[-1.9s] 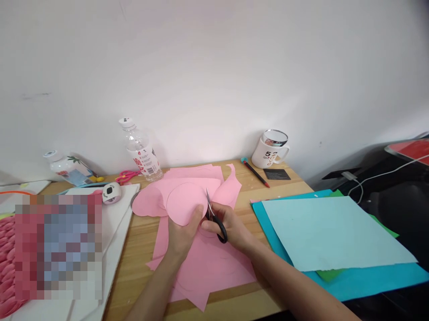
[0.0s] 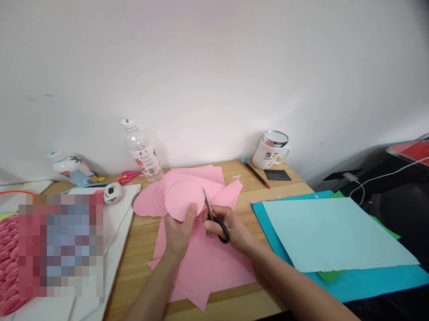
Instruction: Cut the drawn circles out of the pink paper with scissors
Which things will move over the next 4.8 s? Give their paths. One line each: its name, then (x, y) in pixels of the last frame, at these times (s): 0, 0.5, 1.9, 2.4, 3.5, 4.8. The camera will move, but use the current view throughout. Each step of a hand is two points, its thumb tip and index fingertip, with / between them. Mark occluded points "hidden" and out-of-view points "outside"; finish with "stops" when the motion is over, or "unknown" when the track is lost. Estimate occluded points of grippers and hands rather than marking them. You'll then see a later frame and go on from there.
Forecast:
pink paper sheet with drawn circles: (200, 255) (199, 257) (196, 269) stops
curved pink paper scrap: hidden hidden hidden (207, 178) (185, 169) (193, 171)
left hand: (194, 204)/(193, 207) (197, 203)/(192, 200) (199, 205)/(193, 201) (198, 203)/(192, 200) (202, 207)/(196, 199) (203, 208)/(197, 199)

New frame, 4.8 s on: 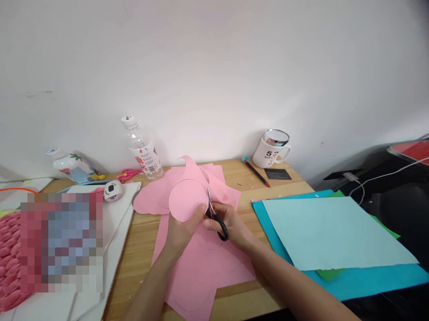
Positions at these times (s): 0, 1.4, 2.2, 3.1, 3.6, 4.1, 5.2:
curved pink paper scrap: (193, 169) (199, 171) (206, 174) (210, 177) (210, 178) (211, 178) (216, 181)

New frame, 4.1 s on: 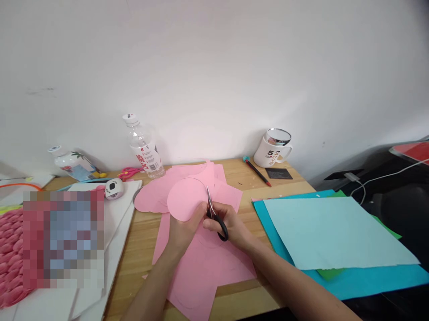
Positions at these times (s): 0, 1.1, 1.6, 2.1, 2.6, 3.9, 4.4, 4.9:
curved pink paper scrap: (212, 177) (217, 180) (219, 182) (220, 183) (220, 183) (225, 184) stops
left hand: (204, 205)/(202, 202) (201, 202)/(197, 199) (205, 205)/(202, 198) (204, 204)/(201, 200) (203, 204)/(201, 204) (206, 206)/(201, 196) (203, 204)/(200, 198) (200, 201)/(195, 195)

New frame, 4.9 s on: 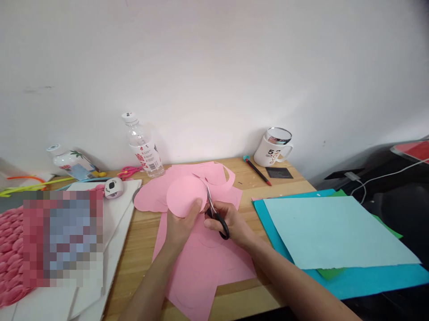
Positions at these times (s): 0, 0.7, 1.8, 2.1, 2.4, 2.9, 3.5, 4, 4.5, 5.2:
curved pink paper scrap: (227, 184) (231, 186) (233, 187) (237, 188) (235, 190) (233, 190) (235, 194) (238, 196) (240, 199) (246, 206)
right hand: (202, 227)/(207, 220) (203, 228)/(210, 218) (202, 225)/(213, 221) (201, 225)/(204, 218) (201, 225)/(203, 218) (202, 229)/(214, 225) (202, 227)/(217, 224) (202, 226)/(209, 209) (203, 223)/(209, 210) (202, 224)/(207, 191)

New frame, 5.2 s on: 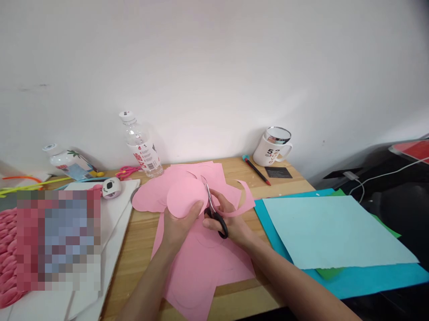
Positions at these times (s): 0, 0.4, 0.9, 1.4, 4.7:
black-handled scissors: (213, 212) (214, 212) (214, 212) (215, 213) (239, 193)
curved pink paper scrap: (245, 206) (247, 210) (239, 235) (240, 232) (219, 187)
left hand: (200, 202)/(194, 196) (200, 202)/(196, 196) (199, 201)/(194, 199) (195, 199)/(194, 201) (211, 315)/(212, 292)
right hand: (201, 224)/(206, 191) (200, 223)/(204, 192) (201, 224)/(205, 195) (201, 223)/(204, 198) (240, 197)/(234, 185)

